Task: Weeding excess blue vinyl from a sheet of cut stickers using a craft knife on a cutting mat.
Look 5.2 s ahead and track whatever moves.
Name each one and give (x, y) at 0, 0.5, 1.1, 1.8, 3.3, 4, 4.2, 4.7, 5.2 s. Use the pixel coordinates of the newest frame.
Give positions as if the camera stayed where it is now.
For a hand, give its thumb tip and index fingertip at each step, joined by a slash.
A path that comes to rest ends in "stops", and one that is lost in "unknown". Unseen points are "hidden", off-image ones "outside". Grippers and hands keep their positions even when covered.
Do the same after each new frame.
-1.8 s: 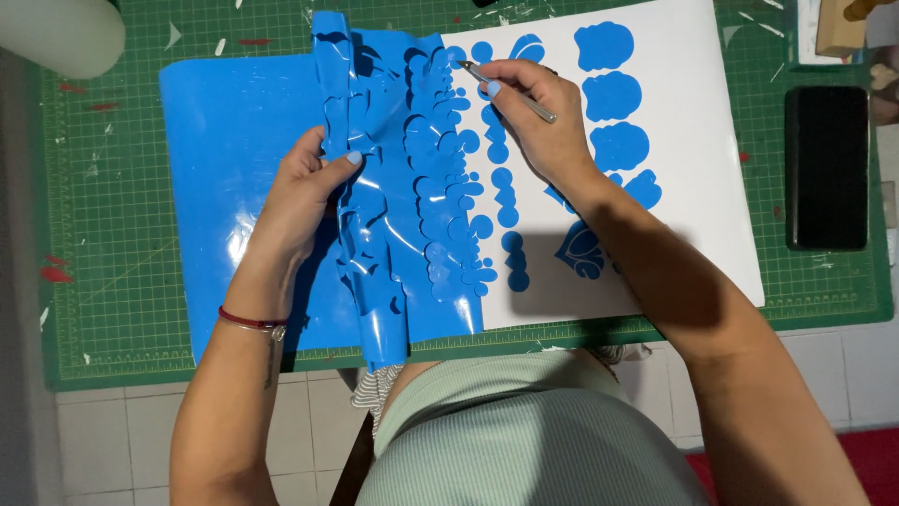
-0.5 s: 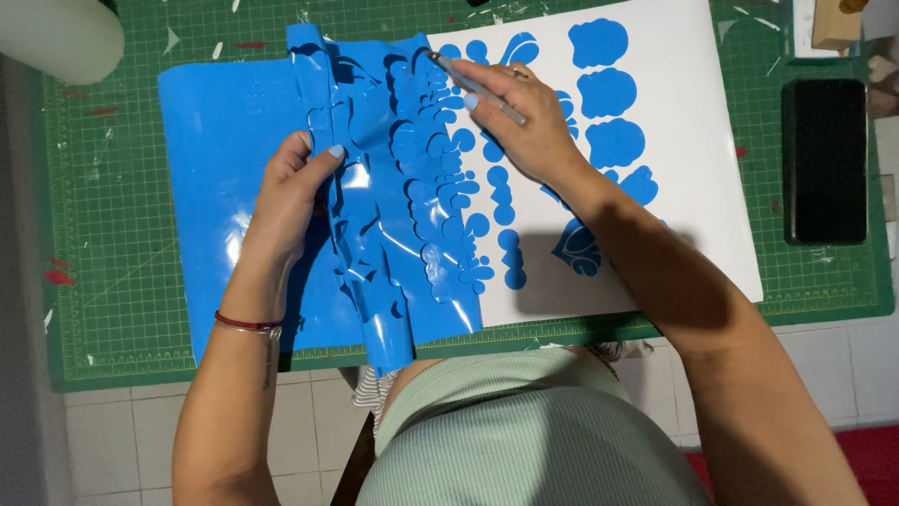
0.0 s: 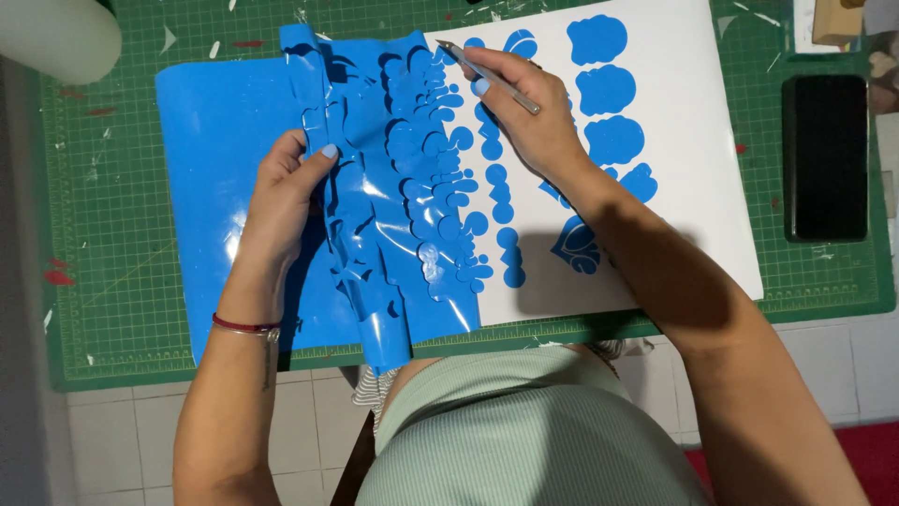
silver craft knife: (490, 77) (508, 88) (513, 94) (523, 112) (516, 135) (501, 173) (500, 184) (497, 177) (494, 176)
left hand: (332, 148)/(333, 141) (329, 149)/(332, 140) (362, 186)/(336, 165) (335, 173)/(321, 143) (322, 172)/(284, 153) stops
right hand: (482, 84)/(469, 49) (492, 77)/(477, 70) (510, 68)/(489, 87) (506, 73)/(493, 117) (485, 104)/(493, 149) (460, 165)/(482, 196) (462, 176)/(484, 203) (459, 166)/(481, 198) (458, 161)/(475, 193)

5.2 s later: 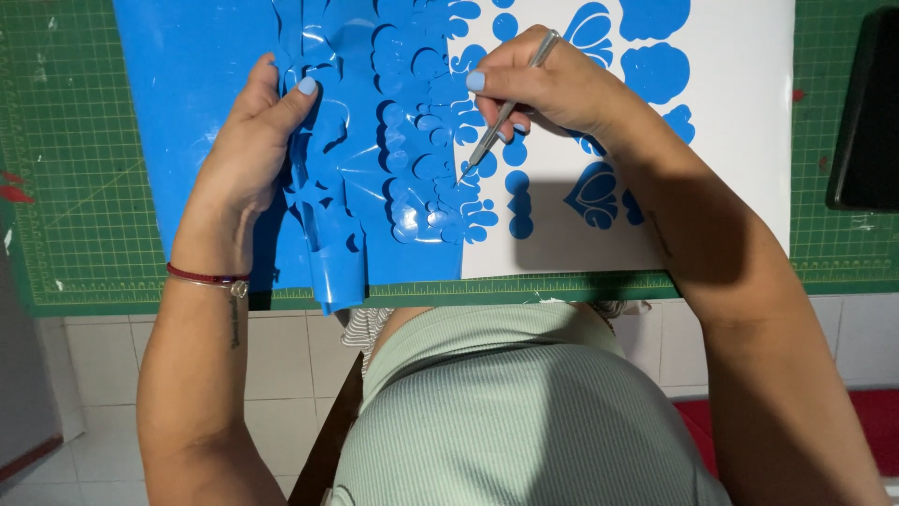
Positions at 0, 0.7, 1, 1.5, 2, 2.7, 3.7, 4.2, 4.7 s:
silver craft knife: (508, 107) (508, 108) (513, 105) (504, 138) (504, 139) (513, 123) (539, 26) (532, 31) (529, 32)
right hand: (468, 84)/(484, 127) (468, 98)/(485, 132) (469, 94)/(489, 133) (465, 140)/(486, 166) (465, 136)/(486, 166) (471, 118)/(494, 150) outside/(508, 33) outside/(499, 37) outside/(501, 37)

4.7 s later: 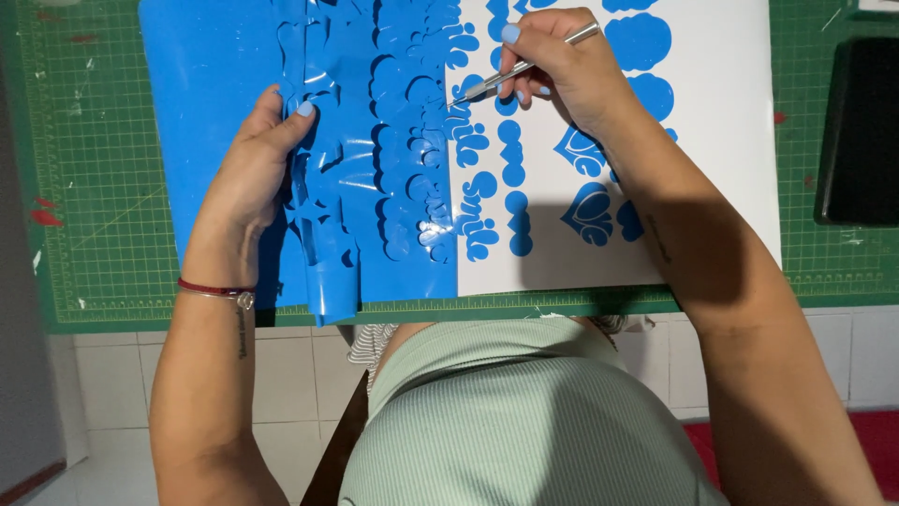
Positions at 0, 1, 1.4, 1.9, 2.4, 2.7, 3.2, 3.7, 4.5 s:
silver craft knife: (524, 66) (547, 39) (532, 32) (527, 47) (521, 50) (522, 46) (523, 20) (520, 27) (502, 31)
left hand: (306, 110)/(275, 89) (316, 109)/(316, 96) (312, 48)/(330, 51) (304, 63)/(320, 62) (299, 61)/(318, 61) (300, 60)/(319, 62) (296, 63)/(313, 66) (293, 67)/(306, 66) (290, 69)/(301, 71)
right hand: (505, 32)/(498, 71) outside/(524, 34) outside/(515, 24) (524, 9)/(510, 42) (518, 19)/(504, 44) (517, 16)/(504, 41) (522, 9)/(509, 9) (520, 13)/(504, 17) (508, 26)/(483, 17)

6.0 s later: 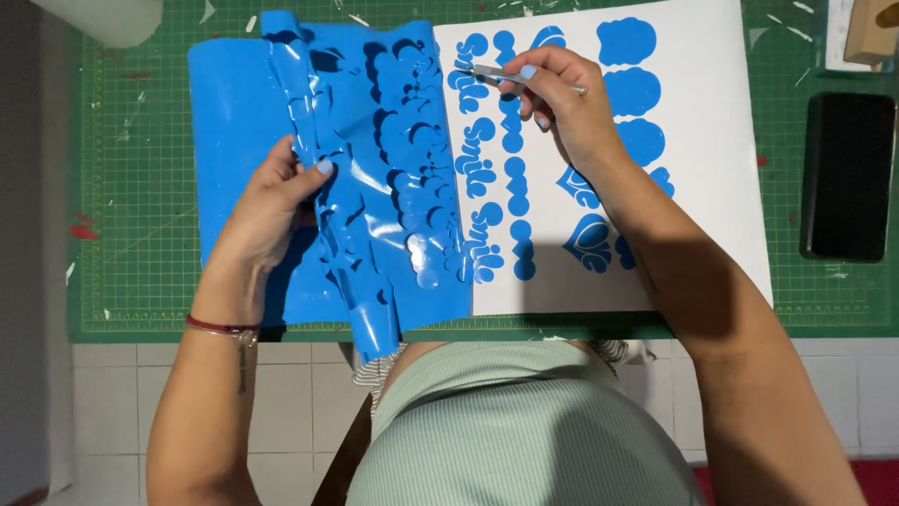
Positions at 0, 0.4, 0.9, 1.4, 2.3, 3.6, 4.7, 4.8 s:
silver craft knife: (521, 79) (520, 80) (521, 83) (519, 83) (500, 181) stops
blue vinyl sheet: (365, 183) (349, 176) (346, 177) (344, 176) (340, 176) (333, 173) stops
left hand: (331, 164)/(331, 142) (314, 150)/(314, 124) (310, 149)/(309, 126) (308, 146)/(308, 124) (305, 146)/(305, 123) (298, 143)/(299, 123) (293, 142)/(294, 117) (293, 142)/(294, 118)
right hand: (527, 73)/(507, 70) (526, 73)/(506, 71) (525, 73)/(506, 74) (525, 75)/(506, 77) (469, 163)/(482, 188) stops

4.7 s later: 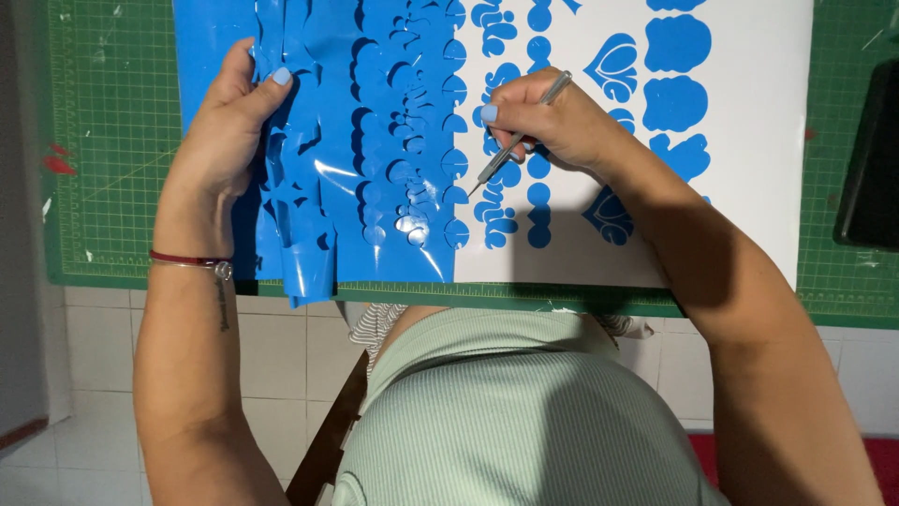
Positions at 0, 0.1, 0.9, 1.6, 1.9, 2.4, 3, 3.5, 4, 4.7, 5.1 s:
silver craft knife: (520, 134) (520, 133) (537, 101) (541, 100) (546, 100) hidden hidden outside (776, 58) outside outside
black smartphone: (872, 156) (872, 156) (872, 156) (872, 156) (872, 156) (891, 143) outside (854, 91) (692, 78) (707, 111) (707, 111)
left hand: (284, 74)/(286, 44) (285, 74)/(286, 46) (282, 72)/(285, 45) (278, 75)/(279, 47) (284, 74)/(286, 44) (287, 84)/(290, 53) (288, 82)/(291, 52) (290, 81)/(293, 51) (286, 76)/(290, 48) (290, 59)/(278, 37) (284, 58)/(293, 25)
right hand: (482, 114)/(502, 150) (483, 112)/(503, 149) (513, 66)/(519, 106) (515, 66)/(522, 105) (523, 58)/(533, 96) outside (853, 155)/outside (792, 152)/outside (668, 134)/(750, 52) outside outside

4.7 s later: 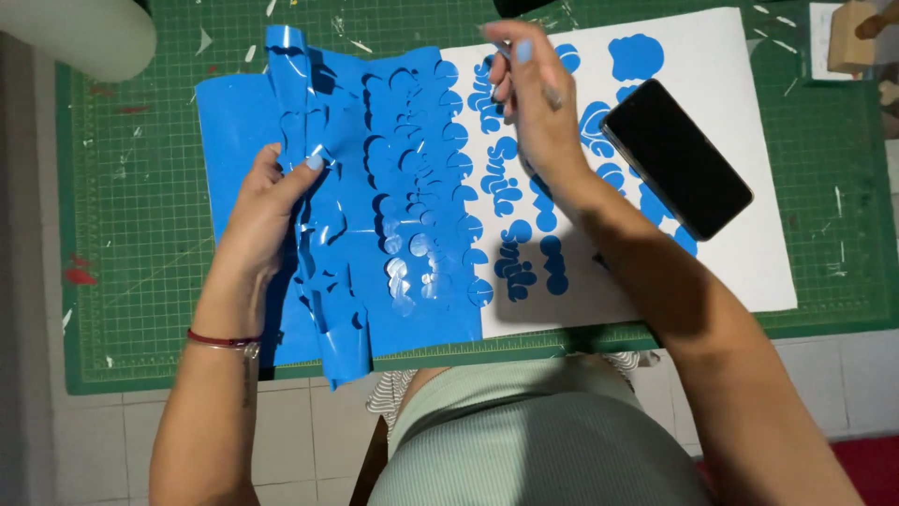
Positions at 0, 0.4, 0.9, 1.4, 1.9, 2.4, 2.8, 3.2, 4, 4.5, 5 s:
silver craft knife: (524, 69) (526, 81) (518, 83) (507, 85) (489, 87) (530, 92) (525, 95) (523, 95) (522, 95) (523, 96) (533, 94)
blue vinyl sheet: (351, 200) (350, 199) (347, 201) (345, 204) (347, 208) (347, 208) (346, 207) (344, 208) (334, 210) (330, 212) (344, 215)
left hand: (317, 159)/(298, 139) (312, 159)/(316, 130) (308, 163)/(312, 134) (307, 167)/(310, 138) (306, 170)/(310, 143) (306, 170)/(309, 145) (304, 170)/(307, 140) (301, 170)/(305, 143) (289, 175)/(295, 150) (285, 177)/(291, 153) (313, 234)/(309, 192)
right hand: (523, 51)/(489, 35) (528, 60)/(489, 54) (516, 62)/(498, 74) (500, 69)/(486, 71) (486, 83)/(466, 69) (523, 55)/(513, 87) (513, 62)/(506, 92) (512, 63)/(505, 92) (512, 62)/(503, 93) (514, 62)/(503, 91) (523, 64)/(511, 95)

